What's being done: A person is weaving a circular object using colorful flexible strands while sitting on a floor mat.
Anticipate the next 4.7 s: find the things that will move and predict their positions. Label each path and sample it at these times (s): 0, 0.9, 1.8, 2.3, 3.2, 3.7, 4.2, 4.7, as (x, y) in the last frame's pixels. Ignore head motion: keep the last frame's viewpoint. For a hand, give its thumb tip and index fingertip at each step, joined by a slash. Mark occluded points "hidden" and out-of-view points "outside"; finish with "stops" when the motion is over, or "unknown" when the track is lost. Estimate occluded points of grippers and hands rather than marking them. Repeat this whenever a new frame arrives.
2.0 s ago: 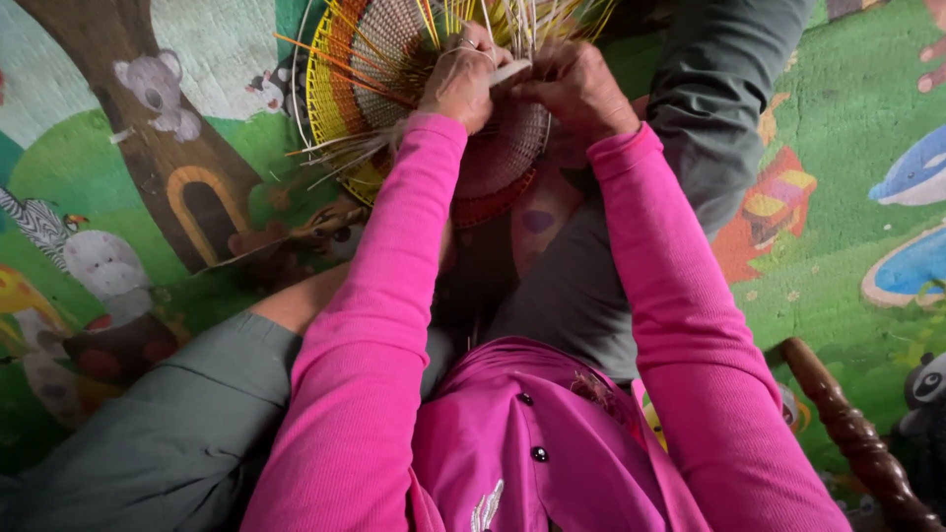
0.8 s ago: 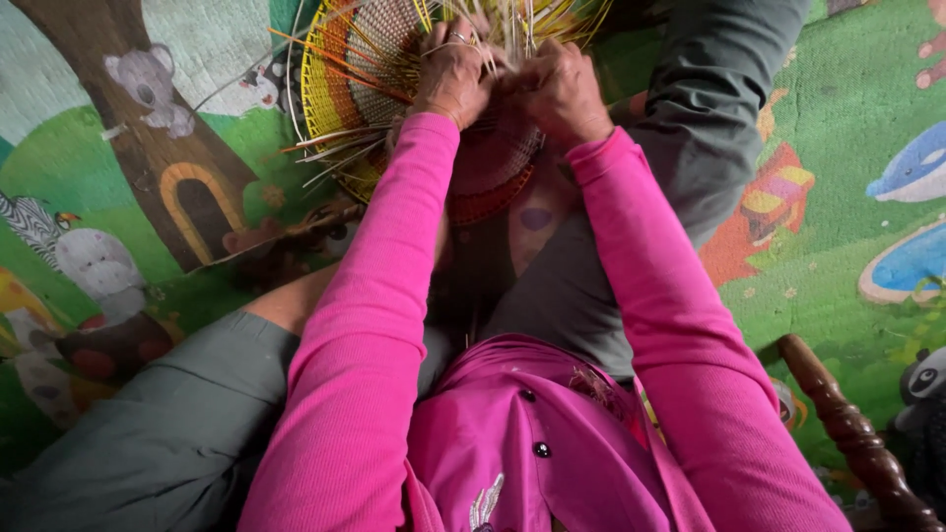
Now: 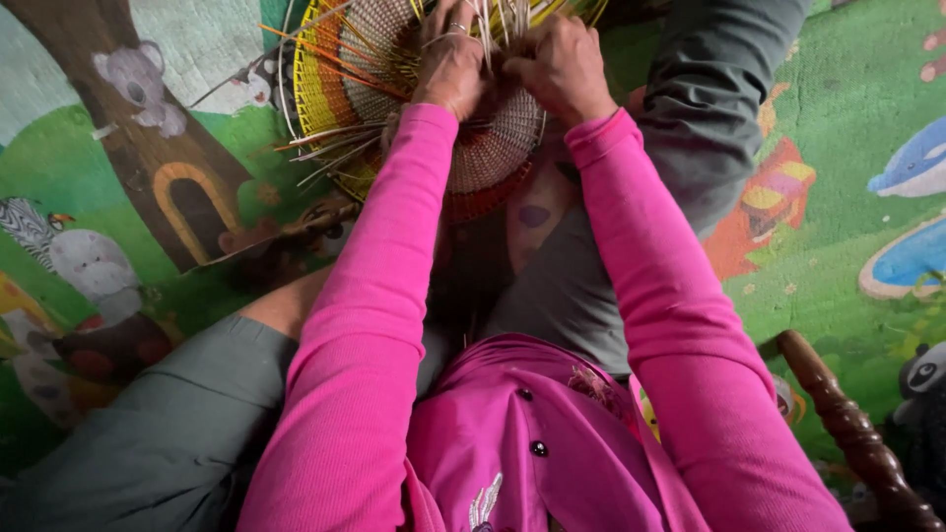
bundle of long white weaving strands: (506, 22) (510, 27) (510, 29) (509, 28) (521, 31) (529, 27) stops
left hand: (463, 60)/(476, 18) (473, 57)/(485, 11) (476, 72)/(488, 54) (494, 61)/(497, 20) (480, 48)/outside (498, 55)/(500, 30) (498, 55)/(505, 60) (483, 59)/(495, 3)
right hand: (515, 67)/(519, 54) (523, 66)/(528, 54) (527, 71)/(522, 59) (538, 44)/(541, 34) (540, 46)/(547, 47) (549, 64)/(552, 57) (548, 63)/(545, 53) (559, 78)/(548, 67)

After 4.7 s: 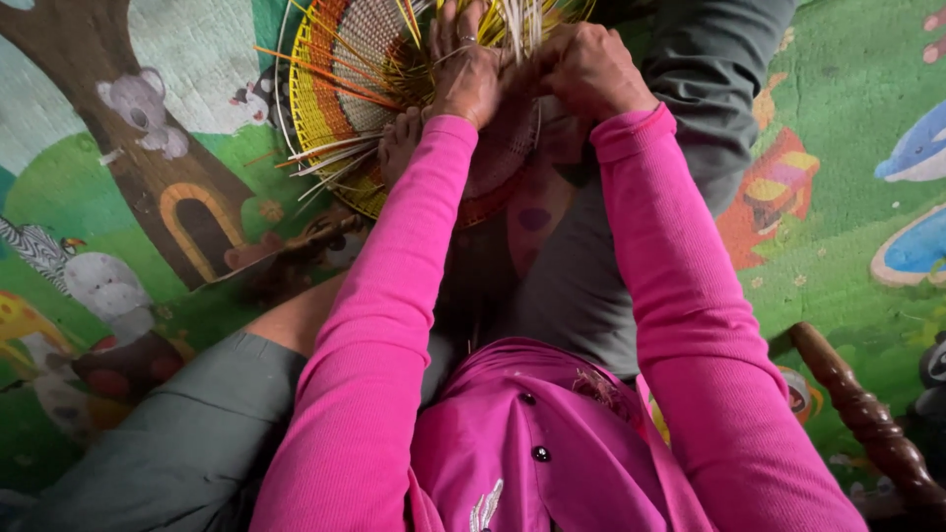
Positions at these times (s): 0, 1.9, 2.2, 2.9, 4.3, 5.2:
bundle of long white weaving strands: (520, 30) hidden (534, 126) (535, 175) stops
right hand: (547, 81)/(536, 70) (491, 228)/(507, 242) (509, 219)/(513, 228) (545, 68)/(546, 66) (556, 54)/(563, 36) unknown

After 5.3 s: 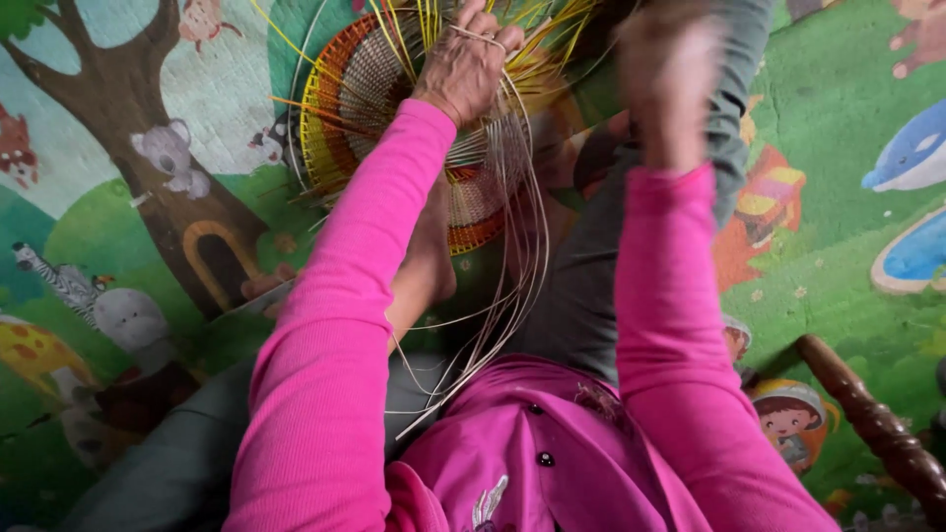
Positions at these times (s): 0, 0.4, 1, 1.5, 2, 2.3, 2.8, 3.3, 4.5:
left hand: (504, 45)/(509, 44) (499, 39)/(508, 41) (502, 51)/(507, 52) (514, 87)/(514, 84) (500, 95)/(504, 100) (502, 71)/(497, 73) (515, 91)/(502, 104) (488, 67)/(510, 61) (505, 83)/(503, 93)

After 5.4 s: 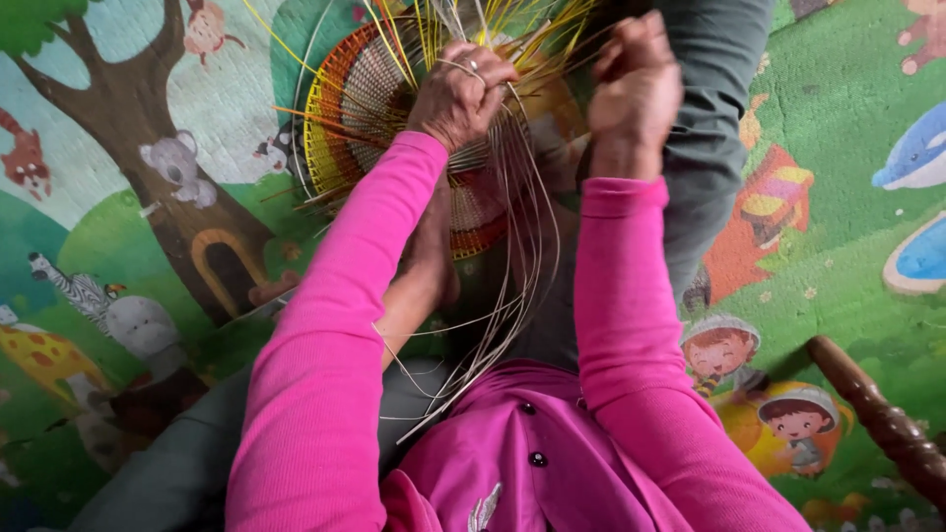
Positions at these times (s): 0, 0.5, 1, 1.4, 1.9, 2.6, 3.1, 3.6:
left hand: (498, 80)/(511, 82) (504, 93)/(500, 98) (497, 82)/(491, 87) (498, 95)/(492, 93) (485, 36)/(484, 37) (467, 128)/(464, 129) (463, 138)/(456, 137) (445, 135)/(443, 135)
right hand: (622, 35)/(636, 29) (532, 93)/(528, 93) (515, 101)/(521, 91) (525, 89)/(519, 86) (622, 32)/(617, 29) (533, 96)/(528, 96) (520, 104)/(515, 106) (515, 101)/(518, 105)

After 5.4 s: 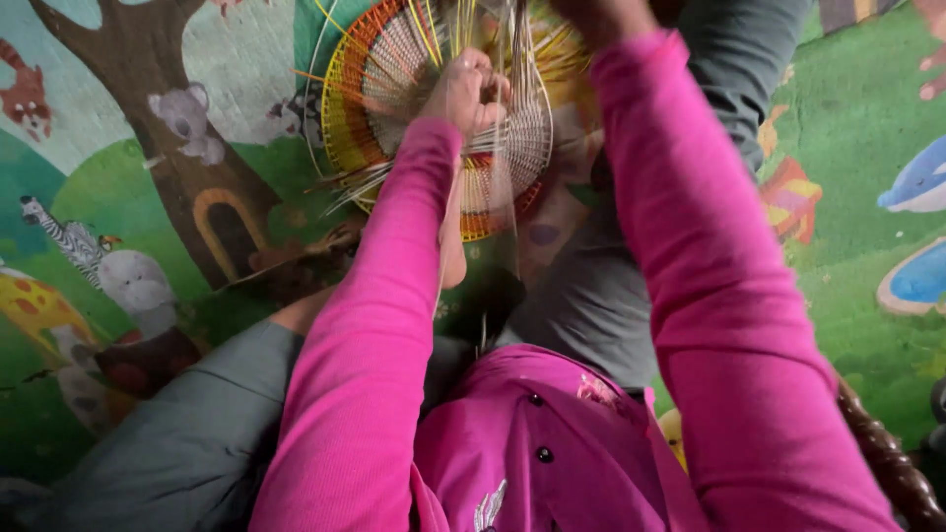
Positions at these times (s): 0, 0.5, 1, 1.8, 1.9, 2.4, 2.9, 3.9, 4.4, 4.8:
left hand: (497, 107)/(499, 98) (472, 96)/(491, 91) (488, 101)/(495, 86) (486, 99)/(493, 92) (485, 98)/(491, 91) (485, 95)/(491, 87) (496, 88)/(498, 77) (495, 89)/(496, 92) (490, 92)/(499, 86) (485, 85)/(498, 77)

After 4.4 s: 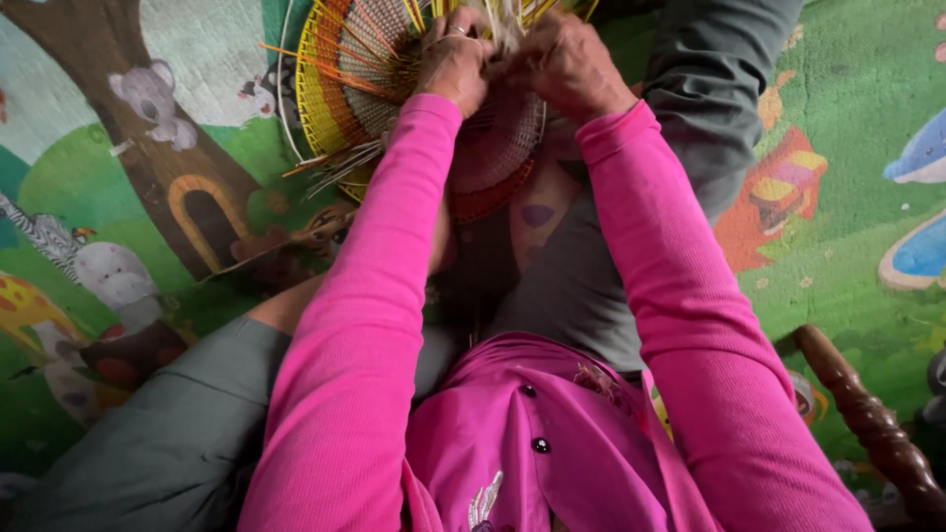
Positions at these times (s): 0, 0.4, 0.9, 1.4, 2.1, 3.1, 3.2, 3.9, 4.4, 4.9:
bundle of long white weaving strands: (506, 30) (502, 30) (505, 31) (512, 27) (518, 31) (520, 29) (530, 24) (535, 25) (512, 26) hidden
left hand: (482, 65)/(491, 58) (476, 57)/(490, 48) (463, 78)/(487, 32) (493, 62)/(495, 57) (498, 55)/(493, 66) (485, 65)/(496, 43) (495, 59)/(493, 14) (482, 55)/(494, 11) outside unknown
right hand: (510, 73)/(512, 57) (528, 56)/(532, 40) (521, 48)/(522, 37) (531, 71)/(526, 52) (544, 67)/(537, 54) (542, 28)/(555, 26) (545, 18)/(554, 10) (549, 11)/(558, 6) outside (490, 203)/(513, 204)

